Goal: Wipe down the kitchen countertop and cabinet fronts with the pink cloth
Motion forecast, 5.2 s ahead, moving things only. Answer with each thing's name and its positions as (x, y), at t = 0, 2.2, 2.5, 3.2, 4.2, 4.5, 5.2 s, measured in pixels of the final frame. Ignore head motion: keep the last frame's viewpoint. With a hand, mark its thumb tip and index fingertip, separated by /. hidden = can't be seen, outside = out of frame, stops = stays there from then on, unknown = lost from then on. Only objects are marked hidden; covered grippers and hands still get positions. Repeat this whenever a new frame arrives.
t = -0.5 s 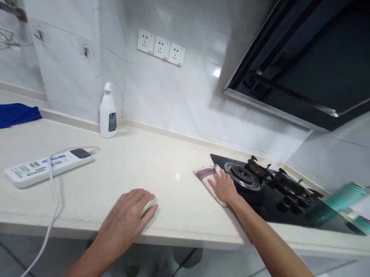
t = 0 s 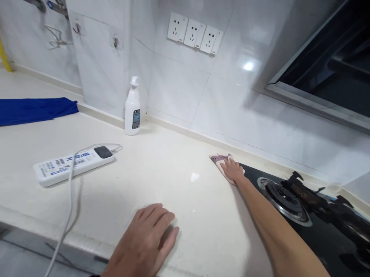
pink cloth with purple band: (224, 165) (204, 202) (204, 202) (214, 173) (358, 271) (318, 241) (219, 247)
left hand: (170, 225)/(177, 221) (170, 223)/(173, 214) (169, 224)/(172, 217) (167, 220)/(169, 219) (171, 225)/(170, 214) (172, 223)/(170, 215) (171, 222)/(168, 212)

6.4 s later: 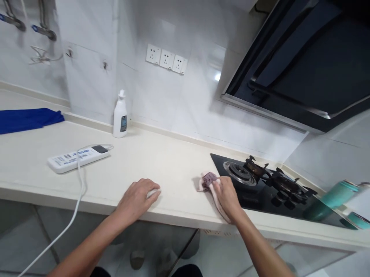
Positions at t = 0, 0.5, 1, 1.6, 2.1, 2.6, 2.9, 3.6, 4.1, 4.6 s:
pink cloth with purple band: (212, 188) (207, 172) (191, 149) (137, 145) (123, 178) (173, 147) (168, 154) (139, 191) (200, 163) (157, 199)
left hand: (157, 193)/(158, 192) (135, 189)/(139, 183) (131, 193)/(134, 180) (124, 184)/(128, 174) (119, 179)/(122, 166) (123, 185)/(125, 174) (124, 181)/(127, 173) (124, 177)/(125, 173) (127, 176)/(127, 176) (127, 179)/(126, 176)
right hand: (214, 184)/(213, 183) (203, 173)/(208, 167) (186, 148)/(192, 147) (134, 147)/(137, 143) (123, 199)/(115, 183) (171, 146)/(173, 144) unknown

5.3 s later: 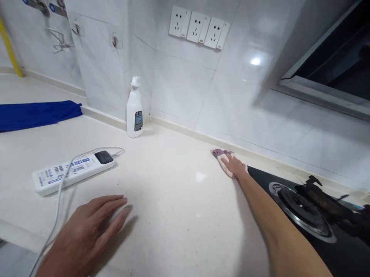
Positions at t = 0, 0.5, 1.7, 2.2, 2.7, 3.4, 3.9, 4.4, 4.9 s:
pink cloth with purple band: (225, 160) (235, 179) (231, 167) (178, 143) (138, 169) (90, 258) (207, 273) outside outside
left hand: (124, 217)/(129, 203) (122, 211)/(124, 202) (116, 227)/(122, 213) (98, 234)/(103, 225) (46, 247)/(53, 221) (14, 259)/(55, 230) (122, 246)/(132, 234) (135, 216)/(134, 210) (129, 218)/(130, 211)
right hand: (222, 158)/(226, 155) (233, 181)/(237, 173) (228, 165)/(233, 162) (174, 142)/(180, 139) (131, 171)/(137, 158) outside/(63, 232) outside/(210, 273) outside unknown

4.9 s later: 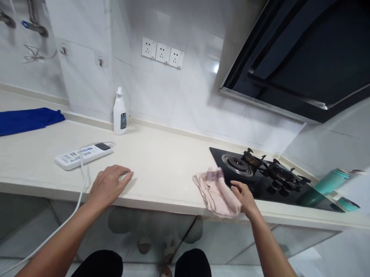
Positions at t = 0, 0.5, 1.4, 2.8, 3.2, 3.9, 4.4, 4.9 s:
pink cloth with purple band: (235, 213) (212, 191) (129, 191) (191, 206) (263, 215) (239, 211) (221, 208) (202, 205)
left hand: (132, 174)/(130, 175) (130, 173)/(129, 170) (82, 166)/(94, 165) (148, 182)/(145, 181) unknown

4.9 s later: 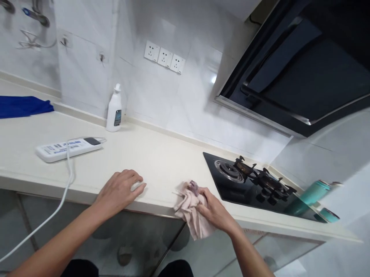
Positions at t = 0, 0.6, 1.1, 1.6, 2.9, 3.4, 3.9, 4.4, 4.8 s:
pink cloth with purple band: (193, 209) (205, 207) (197, 167) (166, 148) (180, 156) (190, 160) (161, 190) (119, 194) (195, 206)
left hand: (142, 184)/(141, 184) (143, 186)/(143, 185) (142, 185)/(145, 183) (144, 183)/(142, 181) (99, 174)/(101, 170) (101, 170)/(99, 171) (108, 172)/(107, 169) (105, 172)/(103, 169) (104, 170)/(101, 169)
right hand: (199, 206)/(196, 193) (205, 207)/(207, 198) (192, 162)/(197, 160) (159, 144)/(165, 144) (178, 152)/(179, 150) (186, 157)/(190, 156) (154, 192)/(163, 178) (117, 218)/(114, 193) (197, 221)/(196, 201)

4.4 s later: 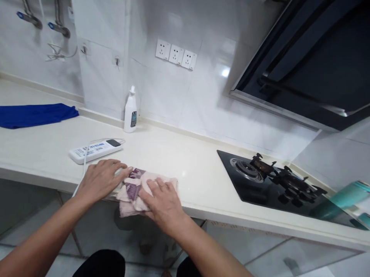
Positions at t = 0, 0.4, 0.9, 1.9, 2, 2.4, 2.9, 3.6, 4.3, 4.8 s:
pink cloth with purple band: (142, 192) (213, 205) (304, 255) (226, 201) (225, 203) (214, 171) (180, 144) (140, 154) (114, 177) (93, 186)
left hand: (127, 171)/(125, 168) (126, 169)/(123, 168) (128, 169)/(124, 168) (128, 170)/(125, 168) (129, 170)/(125, 168) (128, 174)/(127, 169) (106, 182)/(113, 176) (108, 174)/(113, 166) (79, 238)/(89, 222) (54, 250)/(69, 238)
right hand: (142, 215)/(138, 192) (216, 220)/(214, 201) (298, 237)/(296, 218) (226, 203)/(227, 192) (224, 197)/(227, 188) (207, 166)/(214, 162) (173, 140)/(179, 139) (131, 154)/(134, 147) (100, 177)/(105, 166) (78, 197)/(70, 186)

